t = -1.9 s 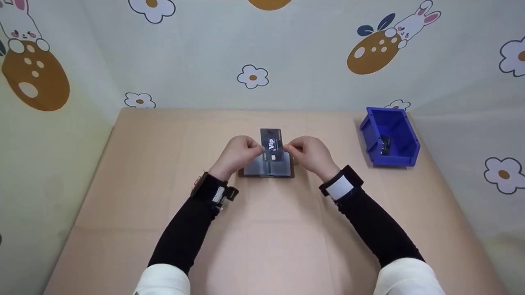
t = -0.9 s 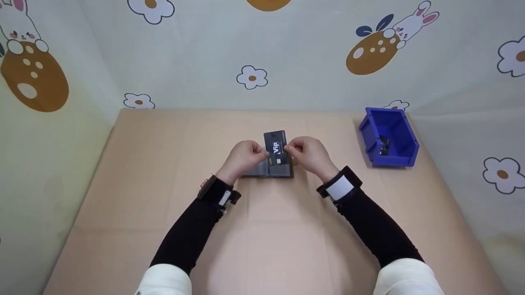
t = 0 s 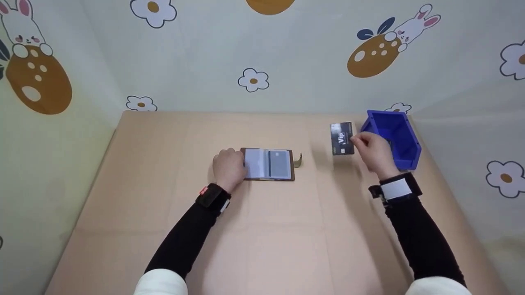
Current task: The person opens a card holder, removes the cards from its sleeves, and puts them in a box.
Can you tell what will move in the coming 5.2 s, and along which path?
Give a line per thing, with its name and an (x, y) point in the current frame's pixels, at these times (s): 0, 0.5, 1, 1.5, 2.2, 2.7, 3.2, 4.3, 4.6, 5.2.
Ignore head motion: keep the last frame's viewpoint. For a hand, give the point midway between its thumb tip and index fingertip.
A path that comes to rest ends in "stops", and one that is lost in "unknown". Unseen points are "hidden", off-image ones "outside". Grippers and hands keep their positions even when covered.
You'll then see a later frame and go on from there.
black VIP card: (342, 138) (381, 130) (396, 135) (387, 149) stops
right hand: (350, 143) (390, 136) (406, 141) (404, 141) (366, 135) (321, 147) (295, 157) (286, 168) stops

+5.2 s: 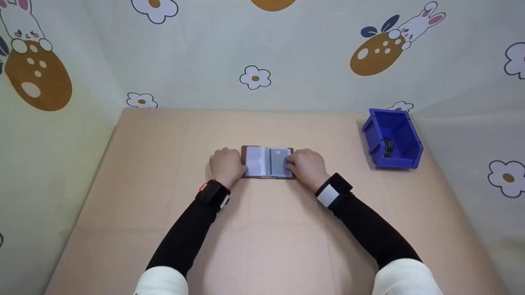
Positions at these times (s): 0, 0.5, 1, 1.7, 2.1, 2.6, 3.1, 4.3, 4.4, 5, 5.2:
left hand: (237, 169) (238, 170) (237, 170) (244, 165) (260, 172) (262, 171) (261, 169) (239, 169) stops
right hand: (284, 166) (276, 168) (272, 168) (271, 168) (271, 168) (271, 167) (274, 169) (272, 166) stops

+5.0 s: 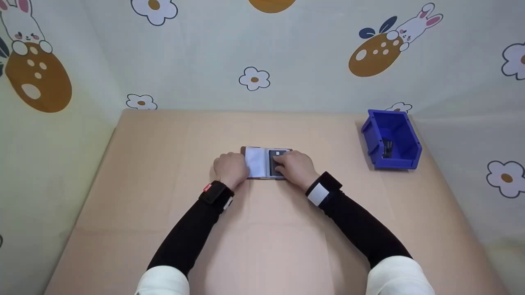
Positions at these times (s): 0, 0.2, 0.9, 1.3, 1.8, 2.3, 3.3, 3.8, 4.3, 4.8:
left hand: (237, 170) (237, 170) (237, 169) (237, 169) (237, 170) (237, 170) (251, 168) (261, 169) stops
right hand: (271, 167) (271, 166) (275, 166) (286, 162) (286, 165) stops

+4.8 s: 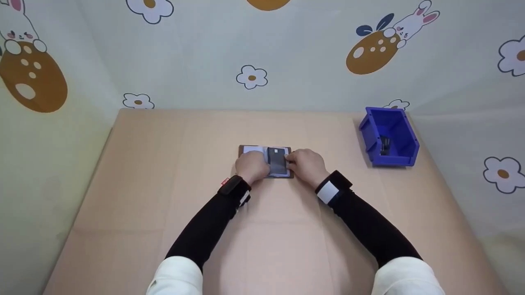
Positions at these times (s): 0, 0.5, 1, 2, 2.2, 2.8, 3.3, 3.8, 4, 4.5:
plain black chip card: (276, 161) (276, 160) (274, 160) (262, 147) (263, 142) (265, 139) (264, 141) (270, 143) (272, 144) (274, 145)
left hand: (260, 171) (260, 171) (257, 170) (245, 158) (243, 154) (245, 151) (244, 153) (251, 155) (253, 156) (255, 158)
right hand: (283, 165) (283, 166) (283, 165) (283, 165) (283, 165) (283, 165) (284, 153) (279, 151) stops

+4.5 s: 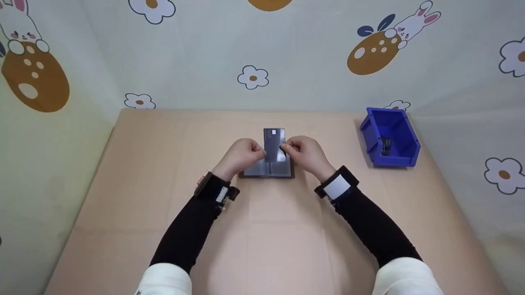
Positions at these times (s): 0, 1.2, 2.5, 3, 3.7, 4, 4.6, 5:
plain black chip card: (275, 145) (328, 136) (388, 147) stops
left hand: (256, 158) (240, 166) stops
right hand: (280, 151) (336, 141) (406, 138) (390, 134) (326, 143) (305, 154) (286, 165) (285, 166)

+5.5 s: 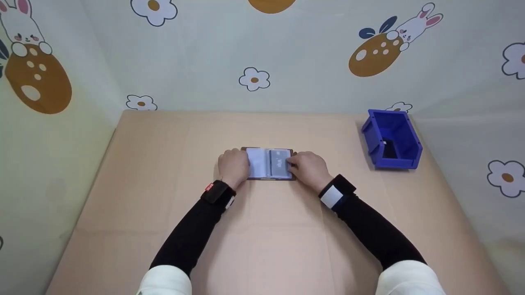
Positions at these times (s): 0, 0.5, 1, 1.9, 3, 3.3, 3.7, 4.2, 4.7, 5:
left hand: (241, 166) (242, 167) (241, 168) (241, 167) (263, 173) (264, 171) (260, 172) (244, 171) (238, 172) (238, 173)
right hand: (285, 167) (282, 168) (276, 169) stops

